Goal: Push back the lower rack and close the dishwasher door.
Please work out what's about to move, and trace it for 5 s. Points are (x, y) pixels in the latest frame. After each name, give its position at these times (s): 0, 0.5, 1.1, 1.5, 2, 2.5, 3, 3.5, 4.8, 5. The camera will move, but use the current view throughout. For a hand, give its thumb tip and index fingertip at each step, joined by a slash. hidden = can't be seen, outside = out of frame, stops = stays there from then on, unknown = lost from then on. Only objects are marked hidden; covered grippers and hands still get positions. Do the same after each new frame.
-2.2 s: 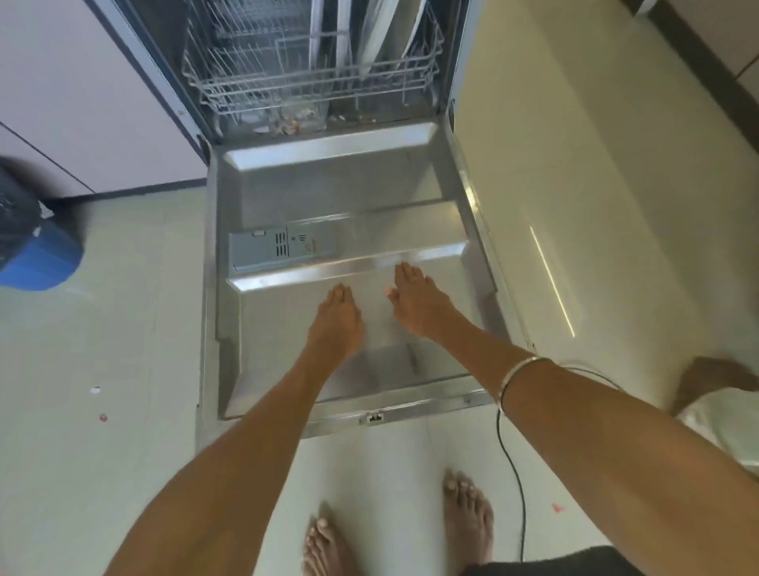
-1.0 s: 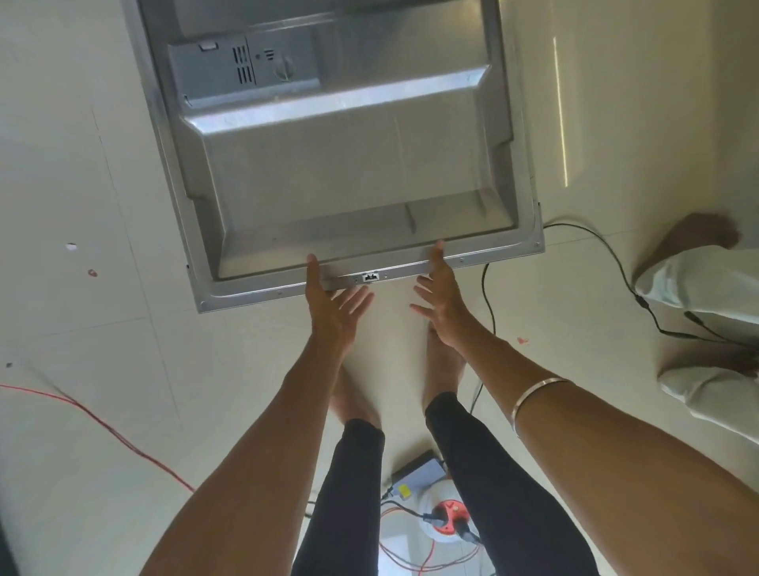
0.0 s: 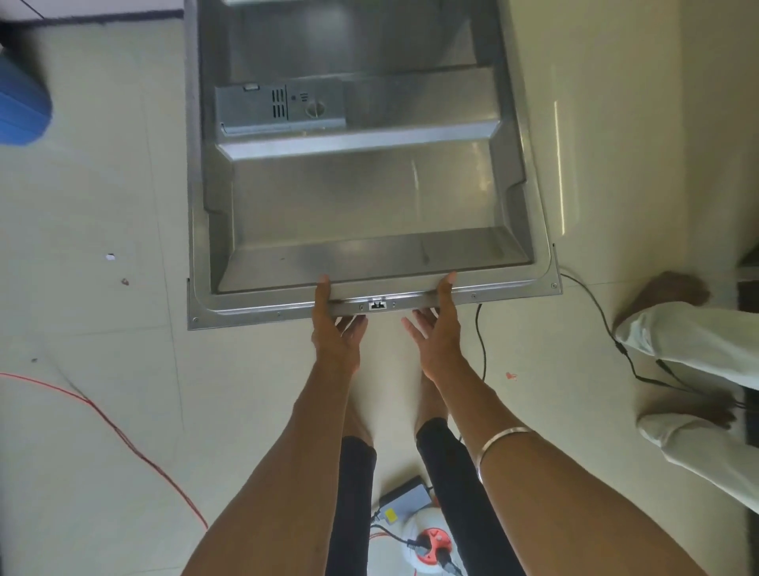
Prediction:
stainless steel dishwasher door: (359, 140) (358, 109) outside outside outside outside outside outside outside outside
left hand: (335, 282)/(342, 294) (290, 236)/(327, 274) outside/(202, 31) unknown
right hand: (440, 281)/(426, 290) (501, 278)/(467, 292) outside outside unknown

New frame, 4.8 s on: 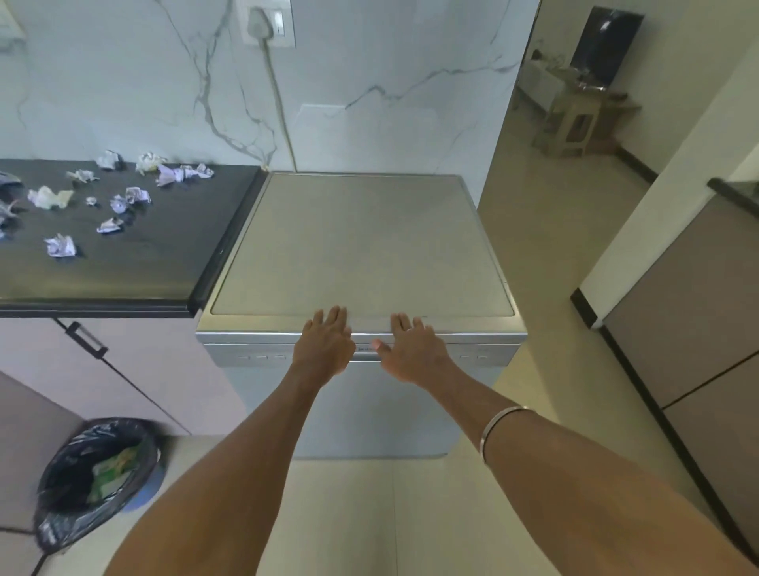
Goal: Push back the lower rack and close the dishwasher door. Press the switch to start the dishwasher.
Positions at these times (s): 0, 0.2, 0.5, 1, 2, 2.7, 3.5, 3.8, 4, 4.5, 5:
left hand: (345, 332)/(339, 305) (342, 332)/(338, 308) (341, 327)/(340, 308) (335, 307)/(330, 317) (265, 140)/(259, 126) (266, 62)/(256, 16) (282, 81)/(268, 29) (277, 84)/(268, 34) (267, 85)/(262, 37) (256, 98)/(245, 66) (236, 127)/(227, 109)
right hand: (377, 339)/(397, 313) (379, 336)/(396, 314) (382, 335)/(397, 315) (385, 311)/(402, 313) (334, 162)/(348, 159) (306, 76)/(318, 59) (315, 82)/(326, 67) (314, 80)/(324, 64) (312, 78)/(323, 63) (299, 93)/(308, 81) (278, 122)/(291, 108)

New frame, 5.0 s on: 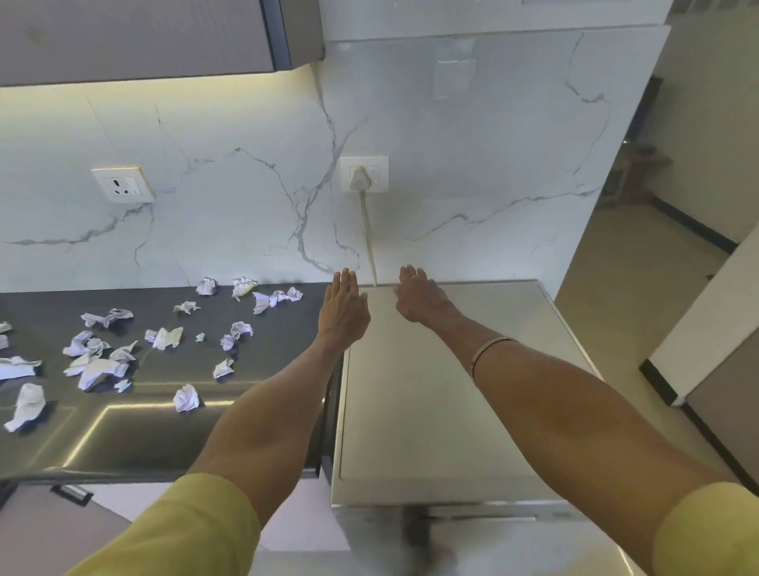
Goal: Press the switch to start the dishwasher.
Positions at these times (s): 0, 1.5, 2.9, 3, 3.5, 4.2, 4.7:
left hand: (359, 294)/(347, 273) (374, 529)/(364, 493) (370, 529)/(370, 484) (368, 534)/(368, 485) (376, 555)/(366, 488) (372, 530)/(363, 492) (376, 527)/(366, 489)
right hand: (402, 291)/(408, 271) (467, 500)/(471, 469) (459, 511)/(460, 491) (456, 511)/(459, 485) (461, 524)/(461, 485) (474, 524)/(482, 500) (476, 529)/(481, 502)

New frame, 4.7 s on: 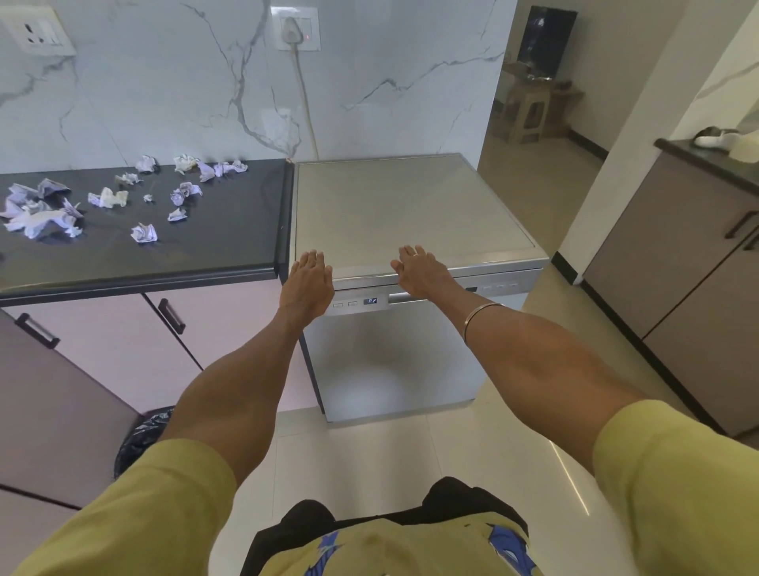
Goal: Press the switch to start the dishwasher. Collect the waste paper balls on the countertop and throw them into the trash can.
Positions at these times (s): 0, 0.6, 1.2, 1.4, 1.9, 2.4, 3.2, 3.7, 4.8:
crumpled white paper ball: (144, 233) (144, 233) (144, 233) (144, 233) (144, 233) (144, 233) (144, 227) (145, 223) (126, 223)
small crumpled white paper: (177, 215) (177, 215) (177, 215) (177, 215) (177, 215) (177, 215) (177, 215) (174, 215) (140, 209)
left hand: (326, 268)/(317, 253) (296, 226)/(288, 222) (238, 238)/(230, 231) (184, 242)/(174, 233) (99, 262)/(90, 259) (99, 232)/(104, 253) (150, 217)/(134, 198) (148, 218)/(144, 220) (110, 211)/(132, 217)
right hand: (402, 266)/(406, 256) (401, 224)/(412, 228) (334, 221)/(352, 223) (291, 223)/(311, 225) (198, 223)/(214, 230) (171, 199)/(189, 211) (167, 179)/(168, 186) (165, 201)/(164, 195) (131, 195)/(132, 188)

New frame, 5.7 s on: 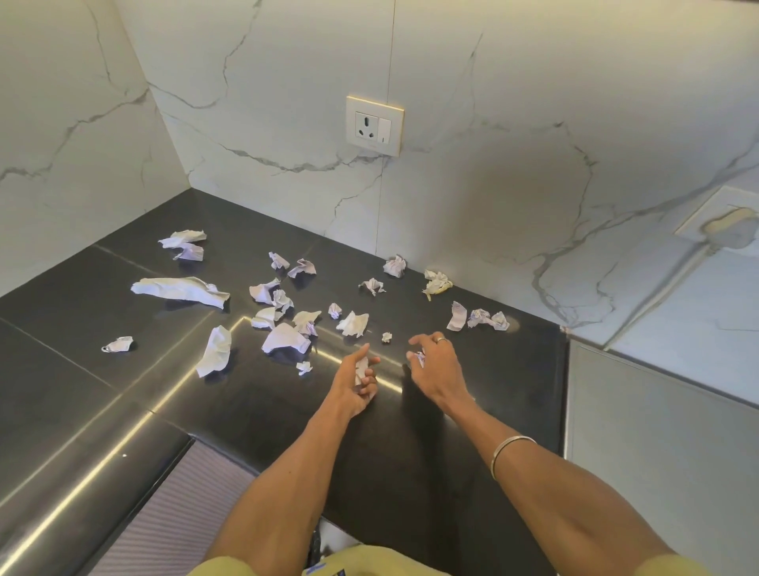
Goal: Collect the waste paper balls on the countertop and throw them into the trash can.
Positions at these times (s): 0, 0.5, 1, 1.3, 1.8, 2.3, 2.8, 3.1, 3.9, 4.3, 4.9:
crumpled white paper ball: (362, 371) (355, 371) (356, 388) (355, 374) (355, 374) (361, 387) (357, 384) (359, 381) (408, 368) (404, 355) (403, 355)
crumpled printed paper ball: (420, 356) (411, 361) (372, 381) hidden hidden hidden hidden hidden hidden hidden hidden
crumpled printed paper ball: (437, 350) (437, 350) (437, 350) (431, 347) (401, 363) (362, 370) hidden hidden hidden hidden hidden
tiny paper ball: (387, 337) (387, 337) (387, 337) (387, 337) (387, 337) (387, 337) (384, 340) (384, 355) hidden hidden hidden
folded pinkish paper scrap: (457, 316) (457, 316) (457, 316) (457, 316) (457, 316) (457, 316) (457, 316) (457, 316) (457, 316) (454, 319) (446, 330)
left hand: (372, 348)/(377, 364) (360, 344)/(372, 356) (368, 348)/(371, 359) (362, 349)/(366, 364) (356, 347)/(369, 363) (365, 348)/(375, 363) (370, 354)/(361, 371) (370, 355)/(363, 364) (419, 345)/(413, 350) (416, 332)/(408, 340) (411, 326)/(409, 337)
right hand: (411, 355)/(412, 344) (395, 358)/(394, 354) (360, 378)/(354, 374) (430, 347)/(427, 332) (400, 363)/(398, 360) (357, 365)/(353, 366) (393, 353)/(378, 341) (390, 355)/(381, 354) (453, 341)/(442, 326) (452, 334)/(456, 306) (444, 335)/(441, 330)

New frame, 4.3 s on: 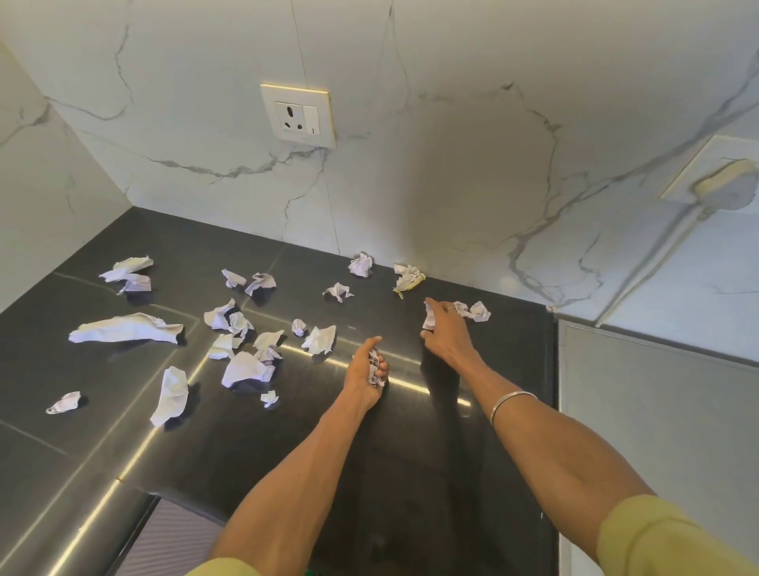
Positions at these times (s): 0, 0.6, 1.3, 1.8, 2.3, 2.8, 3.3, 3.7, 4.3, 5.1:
crumpled white paper ball: (376, 368) (375, 367) (379, 369) (378, 372) (380, 370) (374, 387) (334, 400) (273, 421) (227, 427) (267, 399)
folded pinkish paper scrap: (429, 317) (419, 334) (384, 356) hidden hidden hidden hidden hidden hidden hidden
twisted crumpled paper: (472, 311) (472, 311) (472, 311) (449, 313) (400, 342) (386, 374) (346, 385) hidden hidden hidden
crumpled cream paper: (319, 340) (319, 340) (319, 340) (319, 340) (319, 340) (319, 340) (319, 340) (319, 340) (319, 340) (308, 350)
left hand: (386, 342)/(377, 353) (379, 337)/(379, 348) (385, 348)/(385, 352) (385, 350)/(390, 351) (384, 347)/(390, 349) (387, 350)/(395, 364) (339, 367)/(354, 371) (273, 391)/(290, 389) (225, 405)/(232, 406) (262, 378)/(271, 378)
right hand: (427, 335)/(429, 303) (416, 341)/(412, 335) (396, 339)/(399, 336) (451, 324)/(450, 305) (394, 341)/(397, 329) (381, 379)/(373, 374) (331, 379)/(342, 354) (258, 384)/(263, 370) (264, 402)/(263, 403) (316, 357)/(312, 350)

